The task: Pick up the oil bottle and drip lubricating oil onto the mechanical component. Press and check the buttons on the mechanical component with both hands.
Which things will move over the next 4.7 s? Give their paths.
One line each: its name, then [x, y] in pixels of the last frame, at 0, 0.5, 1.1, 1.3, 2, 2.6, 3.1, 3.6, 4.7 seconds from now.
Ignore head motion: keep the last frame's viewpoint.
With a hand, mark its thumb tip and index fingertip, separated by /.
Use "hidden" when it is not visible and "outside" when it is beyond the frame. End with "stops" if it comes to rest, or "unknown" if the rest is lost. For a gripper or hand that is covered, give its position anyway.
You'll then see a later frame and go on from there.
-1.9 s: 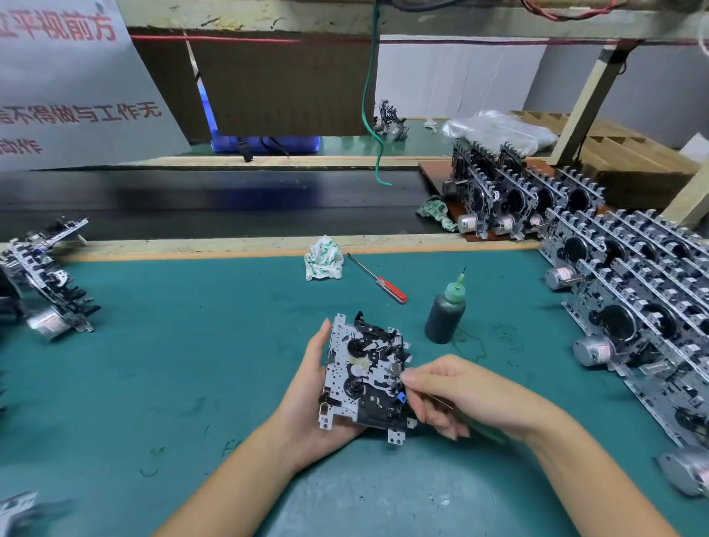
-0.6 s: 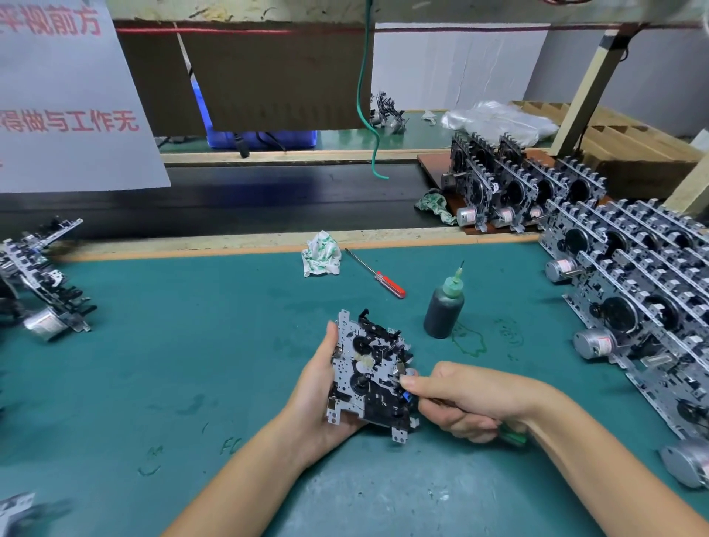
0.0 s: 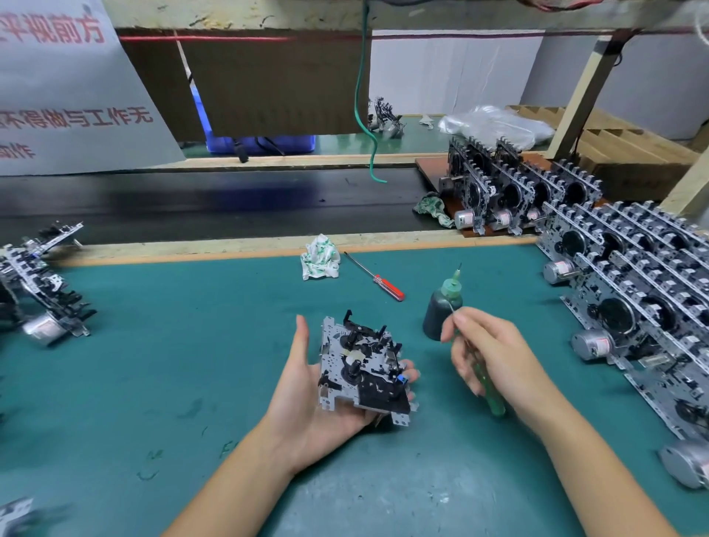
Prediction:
metal cassette mechanism: [363, 369] [359, 372] [359, 374] [359, 374] [358, 374] [357, 375] [358, 375] [360, 375] [390, 393]
green-handled screwdriver: [481, 371] [466, 357] stops
dark oil bottle with green nozzle: [442, 309] [443, 308] [495, 292] [475, 311] [465, 320] [465, 321] [480, 303] [449, 318] [449, 318]
left hand: [304, 313]/[390, 351] [338, 326]/[395, 348] [336, 327]/[394, 349] [336, 326]/[395, 349] [336, 326]/[393, 347] [336, 326]/[392, 347] [332, 326]/[392, 352] [333, 321]/[397, 354] [347, 353]/[304, 385]
right hand: [453, 316]/[446, 344] [423, 323]/[450, 298] [512, 279]/[487, 284] [485, 287]/[463, 302] [466, 297]/[458, 320] [464, 299]/[453, 322] [477, 294]/[471, 290] [424, 335]/[449, 302] [420, 431]/[456, 407]

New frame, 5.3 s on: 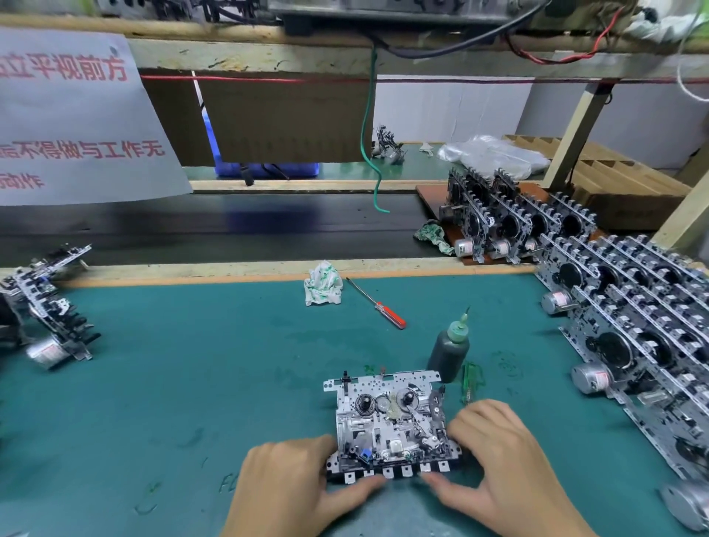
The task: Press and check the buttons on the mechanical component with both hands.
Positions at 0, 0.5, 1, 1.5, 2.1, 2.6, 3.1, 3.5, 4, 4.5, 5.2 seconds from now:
metal cassette mechanism: [390, 425] [393, 426] [396, 424] [393, 426] [394, 426] [396, 427] [396, 429] [393, 424] [395, 425] [389, 411] [400, 410]
left hand: [381, 479]/[315, 491] [376, 481]/[312, 483] [390, 508]/[316, 471] [390, 507]/[320, 487] [375, 488]/[315, 485] [381, 476]/[314, 479] [393, 510]/[321, 482] [396, 488]/[317, 474] [397, 502]/[319, 484] [355, 382]/[320, 448] [408, 388]/[423, 371]
right hand: [420, 467]/[458, 453] [416, 473]/[459, 458] [418, 464]/[459, 455] [418, 462]/[462, 454] [419, 468]/[463, 455] [418, 471]/[463, 461] [420, 469]/[463, 459] [414, 468]/[460, 460] [416, 461]/[462, 457] [431, 373]/[443, 439] [402, 421]/[406, 385]

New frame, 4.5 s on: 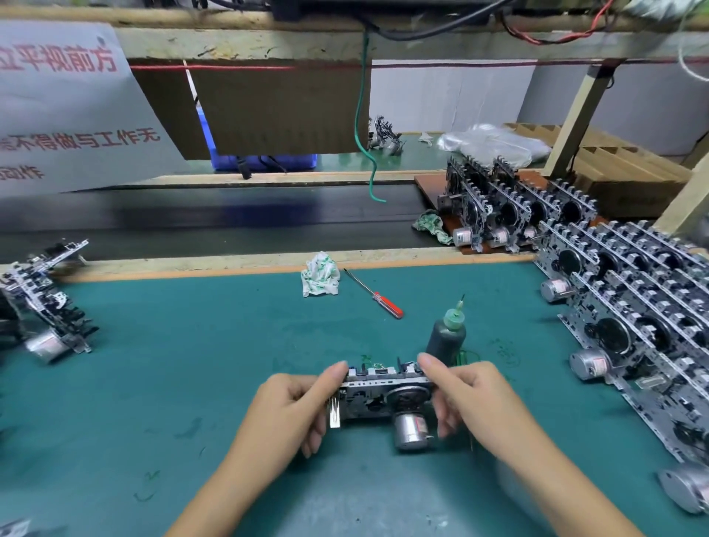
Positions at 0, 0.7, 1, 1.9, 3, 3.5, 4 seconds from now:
left hand: [349, 369]/[316, 436] [402, 375]/[418, 359] [396, 368]/[416, 366] [400, 371]/[419, 345] [400, 369]/[416, 341] [393, 377]/[402, 356] [378, 363]/[375, 363]
right hand: [425, 360]/[439, 425] [398, 409]/[402, 373] [399, 411]/[403, 377] [418, 393]/[422, 373] [417, 423]/[419, 404] [405, 411]/[406, 351] [403, 387]/[417, 375]

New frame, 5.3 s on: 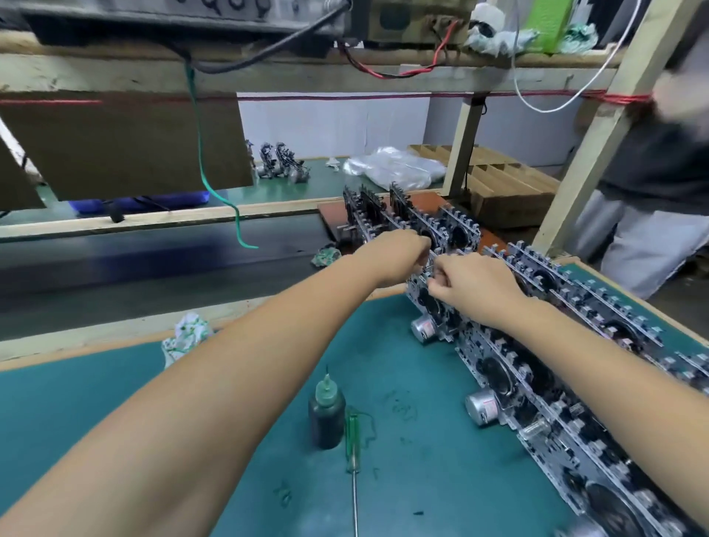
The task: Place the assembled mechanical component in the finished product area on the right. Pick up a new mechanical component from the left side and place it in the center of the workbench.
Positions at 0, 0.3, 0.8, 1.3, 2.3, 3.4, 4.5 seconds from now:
metal cassette mechanism: [434, 290] [434, 292] [425, 309] stops
metal cassette mechanism: outside outside outside outside outside [299, 483] [294, 485]
left hand: [417, 261]/[420, 254] [424, 266]/[425, 257] [255, 325]/[248, 332] outside outside outside/[215, 454] outside/[206, 460]
right hand: [432, 274]/[446, 283] [423, 269]/[439, 263] [245, 347]/[261, 350] outside outside outside/[227, 472] outside/[241, 446]

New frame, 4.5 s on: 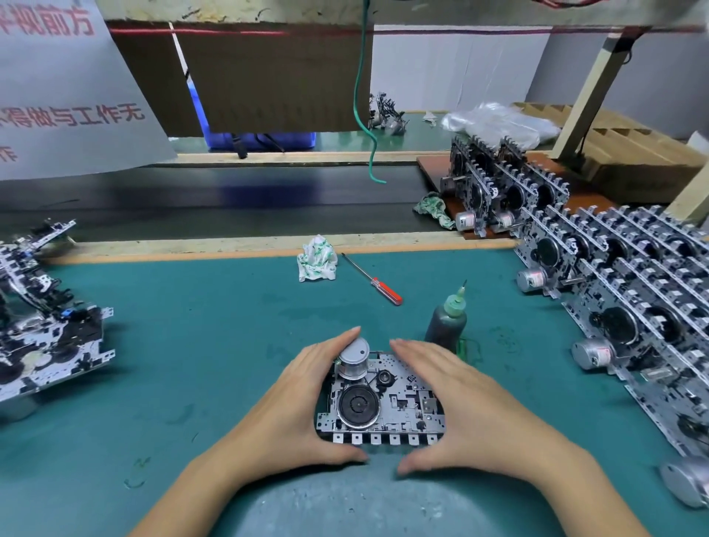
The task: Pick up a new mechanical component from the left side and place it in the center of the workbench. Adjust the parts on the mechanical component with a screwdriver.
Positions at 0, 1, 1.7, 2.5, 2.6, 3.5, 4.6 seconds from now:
metal cassette mechanism: [381, 397] [346, 367] [351, 380] [353, 380] [354, 380] [354, 379] [360, 383]
green-handled screwdriver: [462, 351] [462, 351] [464, 388] [468, 437] [469, 437] [453, 431] [483, 443]
left hand: [372, 464]/[367, 332] [306, 315]/[403, 330] [317, 325]/[389, 355] [324, 327]/[389, 356] [324, 327]/[389, 356] [325, 326]/[390, 357] [330, 325]/[389, 358]
right hand: [389, 473]/[379, 336] [416, 371]/[408, 373] [436, 391]/[444, 394] [385, 385]/[412, 417] [384, 386]/[411, 419] [380, 386]/[414, 424] [384, 381]/[445, 430]

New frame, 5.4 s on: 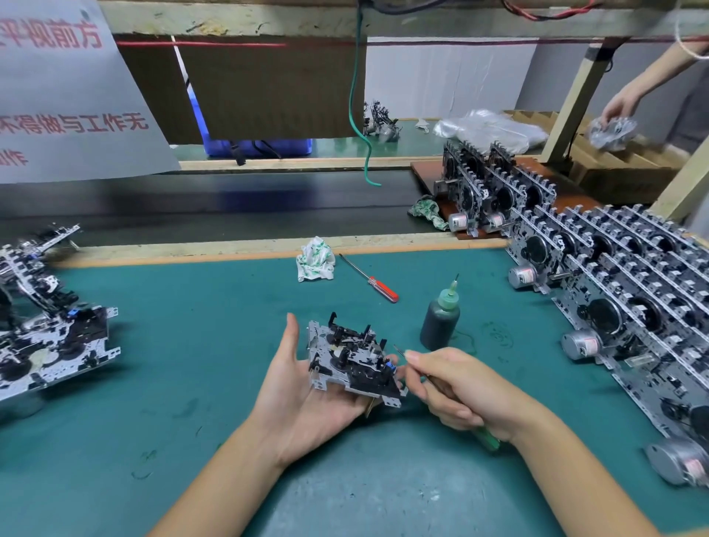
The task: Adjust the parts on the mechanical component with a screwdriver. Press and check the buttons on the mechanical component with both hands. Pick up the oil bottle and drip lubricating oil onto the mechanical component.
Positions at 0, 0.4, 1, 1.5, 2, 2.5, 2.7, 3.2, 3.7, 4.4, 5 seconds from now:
metal cassette mechanism: [354, 361] [342, 378] [382, 407] [384, 408] [388, 416] [386, 412] [388, 416] [385, 421] [390, 418] [377, 406] [375, 406]
dark oil bottle with green nozzle: [441, 319] [441, 319] [441, 319] [441, 319] [441, 319] [441, 319] [441, 319] [441, 319] [441, 319] [441, 319] [452, 334]
left hand: [299, 308]/[379, 340] [325, 320]/[382, 355] [322, 340]/[312, 383] [385, 470]/[313, 482] [387, 504]/[315, 488] [378, 467]/[310, 476] [376, 493]/[308, 478] [385, 486]/[308, 486] [394, 508]/[322, 487] [378, 459]/[319, 472] [382, 464]/[341, 466]
right hand: [401, 351]/[424, 397] [423, 336]/[416, 367] [410, 446]/[452, 420] [412, 445]/[453, 429] [404, 450]/[451, 430] [408, 469]/[449, 436] [414, 449]/[453, 435] [413, 458]/[448, 439] [402, 456]/[448, 432] [449, 333]/[475, 302] [440, 317]/[449, 309]

